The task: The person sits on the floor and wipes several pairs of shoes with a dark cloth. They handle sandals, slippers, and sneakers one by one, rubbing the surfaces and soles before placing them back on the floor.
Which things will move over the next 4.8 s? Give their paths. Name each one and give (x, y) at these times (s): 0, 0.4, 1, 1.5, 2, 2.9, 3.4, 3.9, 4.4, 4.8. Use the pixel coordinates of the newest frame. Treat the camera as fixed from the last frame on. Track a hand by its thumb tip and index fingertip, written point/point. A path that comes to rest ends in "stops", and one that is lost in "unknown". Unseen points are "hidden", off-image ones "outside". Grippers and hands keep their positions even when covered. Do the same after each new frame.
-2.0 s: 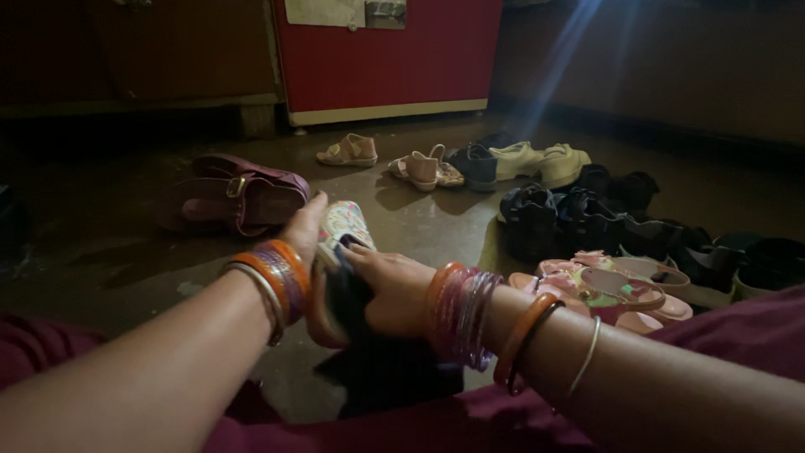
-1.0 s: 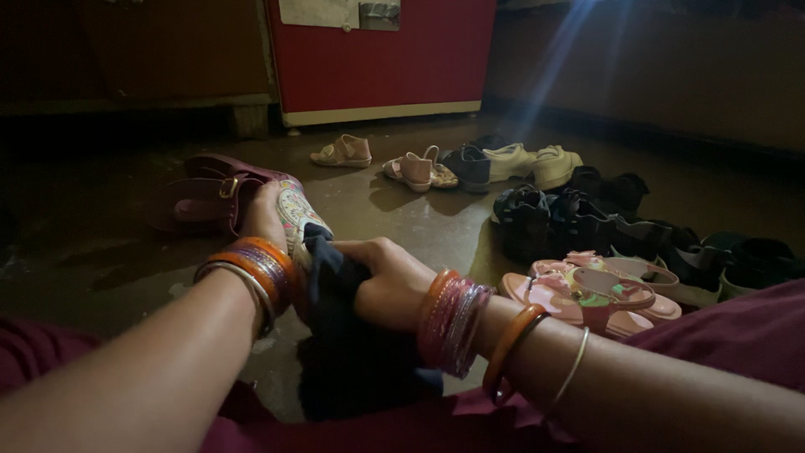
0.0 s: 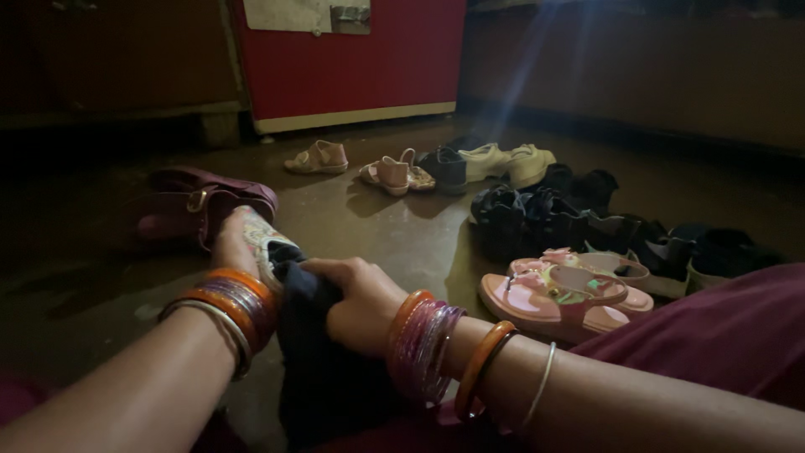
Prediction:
dark cloth: (321, 359) (360, 377) (328, 363) (338, 367) (338, 368) (356, 370) (351, 373) (370, 375) (352, 369) (367, 369)
white embroidered slingback shoe: (267, 252) (332, 279) (287, 247) (313, 250) (313, 249) (333, 254) (324, 265) (342, 269) (333, 261) (366, 262)
left hand: (241, 206)/(267, 220) (321, 217)/(347, 226) (262, 214)/(272, 209) (299, 217)/(325, 227) (298, 217)/(326, 229) (320, 221)/(320, 229) (303, 226)/(325, 235) (331, 232)/(346, 262) (320, 228)/(344, 257) (357, 253)/(367, 272)
right hand: (335, 315)/(294, 275) (353, 316)/(334, 295) (337, 310)/(296, 278) (343, 320)/(313, 267) (342, 320)/(310, 269) (348, 313)/(341, 286) (331, 328)/(319, 296) (354, 306)/(350, 292) (343, 310)/(321, 293) (363, 300)/(355, 294)

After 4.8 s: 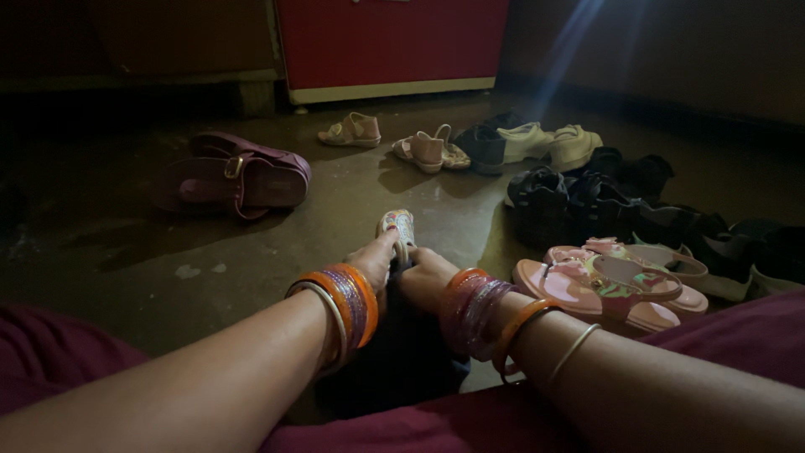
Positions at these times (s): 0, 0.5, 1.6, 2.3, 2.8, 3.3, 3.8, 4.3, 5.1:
dark cloth: (396, 346) (379, 343) (385, 347) (392, 352) (382, 333) (386, 344) (389, 352) (395, 313) (399, 267)
white embroidered slingback shoe: (399, 239) (343, 233) (355, 232) (382, 236) (358, 222) (327, 239) (484, 241) stops
left hand: (391, 229)/(400, 249) (350, 232)/(364, 258) (360, 218)/(389, 251) (388, 231)/(360, 255) (356, 213)/(337, 236) (333, 235)/(344, 247) (428, 233)/(423, 235) (412, 240)/(407, 234) (412, 205)/(397, 183)
right hand: (396, 278)/(388, 271) (379, 296)/(348, 261) (394, 290)/(368, 246) (395, 305)/(374, 289) (409, 283)/(387, 246) (406, 326)/(393, 298) (394, 313)/(399, 276) (403, 265)/(438, 241) (415, 224)/(423, 204)

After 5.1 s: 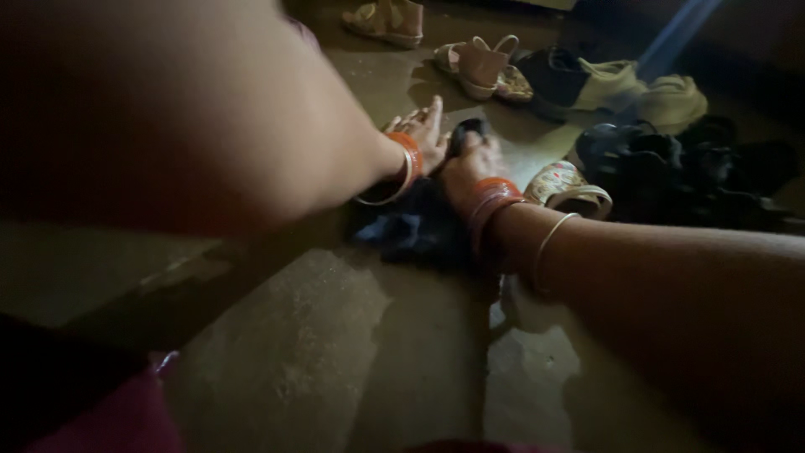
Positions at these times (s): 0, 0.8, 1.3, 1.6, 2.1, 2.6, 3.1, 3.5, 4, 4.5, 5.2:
dark cloth: (415, 220) (456, 153) (456, 150) (447, 165) (458, 151) (457, 154) (463, 146) (468, 135) (454, 160) (432, 294) (418, 375)
white embroidered slingback shoe: (511, 81) (511, 81) (511, 81) (511, 81) (511, 81) (511, 81) (511, 81) (503, 75) (492, 84) (431, 156) (424, 238)
small pale pink sandal: (473, 67) (473, 67) (473, 67) (473, 67) (492, 52) (450, 64) (410, 94) (410, 94) (410, 94) (372, 151) (348, 286)
left hand: (454, 138)/(439, 101) (458, 144)/(455, 92) (454, 145)/(454, 92) (454, 127)/(454, 69) (466, 89)/(467, 22) (461, 75)/(468, 11) (406, 177)/(376, 64) (407, 179)/(404, 82) (408, 173)/(382, 42) (392, 228)/(390, 133) (351, 406)/(360, 295)
right hand: (452, 167)/(469, 140) (456, 120)/(487, 80) (460, 117)/(480, 87) (454, 125)/(487, 79) (466, 109)/(521, 54) (465, 110)/(524, 55) (468, 107)/(519, 69) (465, 97)/(498, 75) (452, 125)/(479, 96) (409, 259)/(412, 202) (440, 442)/(394, 343)

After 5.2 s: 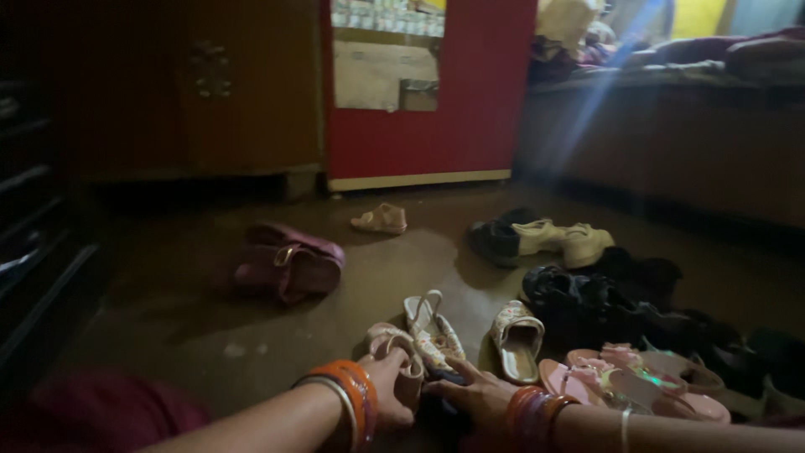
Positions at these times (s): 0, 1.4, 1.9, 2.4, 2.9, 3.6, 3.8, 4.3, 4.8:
dark cloth: (443, 409) (451, 339) (468, 349) (443, 346) (432, 346) (471, 345) (464, 353) (460, 355) (458, 344)
small pale pink sandal: (396, 359) (419, 308) (432, 329) (415, 324) (401, 322) (427, 322) stops
left hand: (409, 421)/(403, 364) (445, 323)/(416, 284) (430, 353)/(423, 297) (427, 343)/(414, 305) (424, 347)/(407, 303) (426, 345)/(406, 280) (431, 355)/(408, 291) (422, 355)/(415, 295) (427, 361)/(409, 294)
right hand: (462, 448)/(426, 393) (457, 312)/(457, 276) (476, 319)/(456, 293) (453, 323)/(435, 295) (449, 329)/(435, 299) (473, 301)/(471, 280) (435, 329)/(442, 302) (454, 300)/(457, 305) (459, 287)/(465, 289)

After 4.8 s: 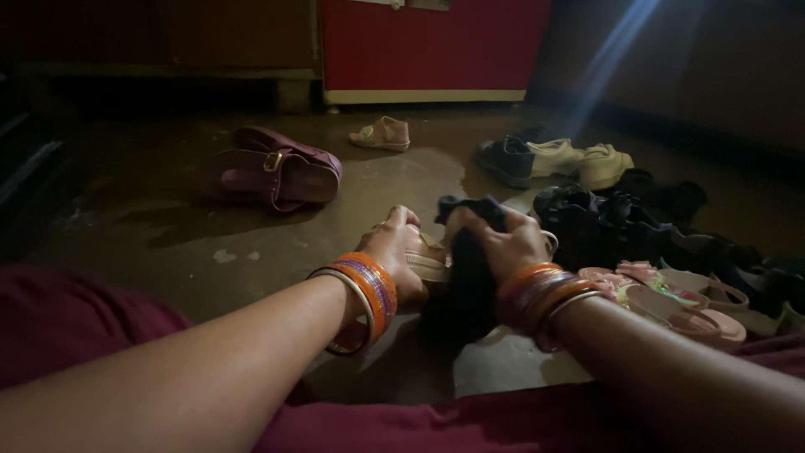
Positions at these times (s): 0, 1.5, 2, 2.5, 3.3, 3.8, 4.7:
dark cloth: (465, 277) (485, 295) (459, 288) (437, 268) (468, 268) (516, 250) (542, 259)
small pale pink sandal: (428, 258) (437, 265) (417, 267) (409, 263) (411, 252) (441, 266) (463, 316)
left hand: (433, 292)/(415, 225) (447, 275)/(421, 246) (429, 278)/(412, 262) (417, 233)/(421, 249) (398, 207)/(403, 239) (441, 253)/(424, 243) (413, 246)/(415, 244)
right hand: (469, 217)/(474, 221) (471, 244)/(480, 246) (468, 268)/(458, 248) (453, 266)/(440, 230) (471, 251)/(474, 222) (545, 217)/(548, 202) (588, 210)/(586, 235)

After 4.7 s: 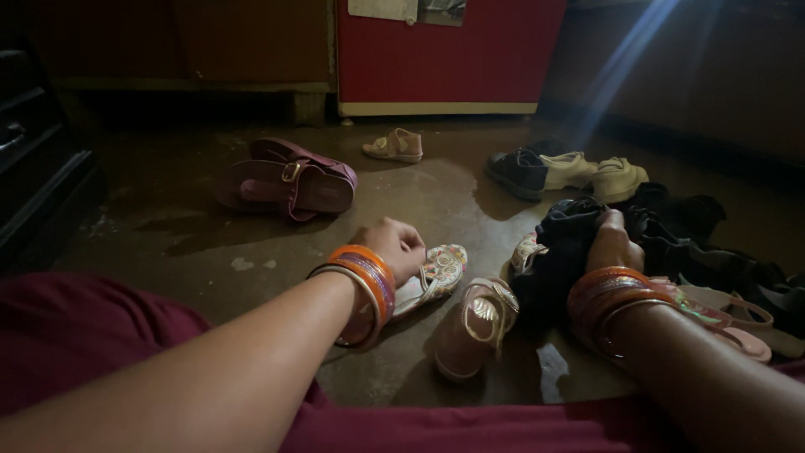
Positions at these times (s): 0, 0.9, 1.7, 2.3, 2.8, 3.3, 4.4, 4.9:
dark cloth: (556, 271) (554, 275) (506, 295) (516, 349) (509, 315) (491, 373) (468, 237) (475, 220)
white embroidered slingback shoe: (421, 282) (354, 254) stops
small pale pink sandal: (475, 327) (475, 327) (440, 303) (436, 302) (443, 304) (430, 284) (442, 201) (442, 202)
left hand: (427, 256)/(429, 254) (497, 357)/(452, 272) (445, 341)/(415, 241) (457, 341)/(441, 273) (450, 337)/(447, 275) (449, 337)/(424, 276) (450, 189)/(470, 189) (466, 185)/(456, 193)
right hand: (603, 222)/(600, 246) (607, 216)/(599, 247) (509, 246)/(507, 245) (477, 305)/(469, 308) (512, 273)/(500, 263) (464, 330)/(453, 327) (474, 234)/(478, 197) (477, 220)/(481, 179)

